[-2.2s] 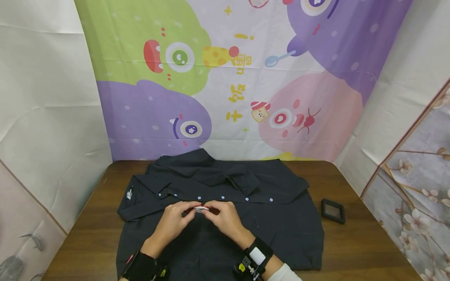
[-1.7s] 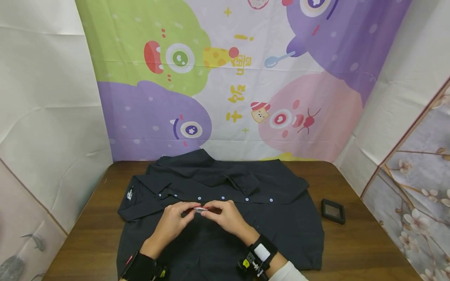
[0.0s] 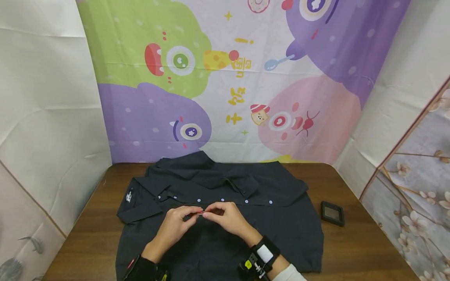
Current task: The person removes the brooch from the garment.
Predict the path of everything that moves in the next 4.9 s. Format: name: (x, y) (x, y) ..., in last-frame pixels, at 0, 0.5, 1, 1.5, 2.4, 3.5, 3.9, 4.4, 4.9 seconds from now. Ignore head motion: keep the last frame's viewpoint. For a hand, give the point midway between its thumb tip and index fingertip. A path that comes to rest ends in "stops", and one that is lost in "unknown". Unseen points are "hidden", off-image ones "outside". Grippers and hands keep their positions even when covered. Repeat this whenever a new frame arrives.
round red brooch: (201, 214) (203, 214) (205, 215) (205, 216) (206, 217) (208, 218) stops
right hand: (203, 210) (205, 210) (204, 212) (205, 213) (205, 214) (206, 217) stops

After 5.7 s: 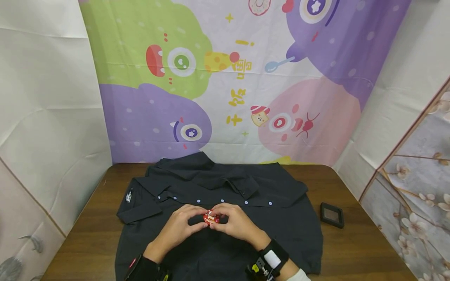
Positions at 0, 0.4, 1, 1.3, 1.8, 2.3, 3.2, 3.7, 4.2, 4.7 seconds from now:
round red brooch: (212, 218) (212, 216) (213, 216) (213, 216) (213, 214) (216, 213) (220, 209) (223, 208) (225, 206) (228, 204)
left hand: (206, 215) (205, 213) (205, 212) (205, 212) (203, 212) (202, 212) (200, 209) stops
right hand: (208, 217) (209, 217) (209, 216) (209, 216) (210, 213) (212, 212) (216, 209) (219, 208) (222, 207) (225, 205)

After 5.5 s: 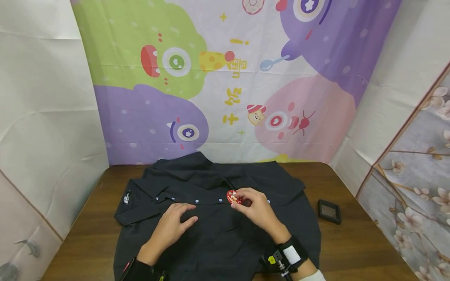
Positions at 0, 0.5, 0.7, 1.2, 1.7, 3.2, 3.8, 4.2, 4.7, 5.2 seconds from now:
round red brooch: (234, 197) (239, 193) (240, 192) (246, 191) (252, 189) (269, 188) (277, 188) (280, 188) (287, 189) (294, 190)
right hand: (230, 199) (235, 194) (236, 193) (242, 191) (247, 190) (264, 188) (271, 187) (274, 187) (281, 188) (287, 189)

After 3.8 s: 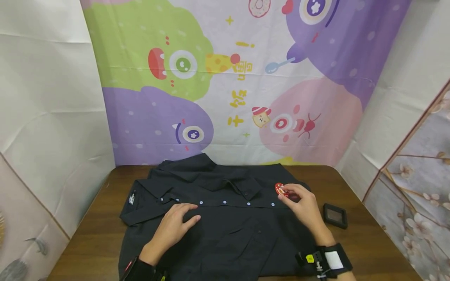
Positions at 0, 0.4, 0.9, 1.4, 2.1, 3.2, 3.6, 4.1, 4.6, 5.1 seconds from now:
round red brooch: (281, 190) (285, 190) (292, 192) (299, 193) (306, 198) (312, 202) (315, 203) (317, 204) (321, 205) (323, 207)
right hand: (276, 190) (279, 190) (286, 190) (292, 192) (298, 197) (304, 199) (306, 200) (309, 201) (312, 202) (315, 204)

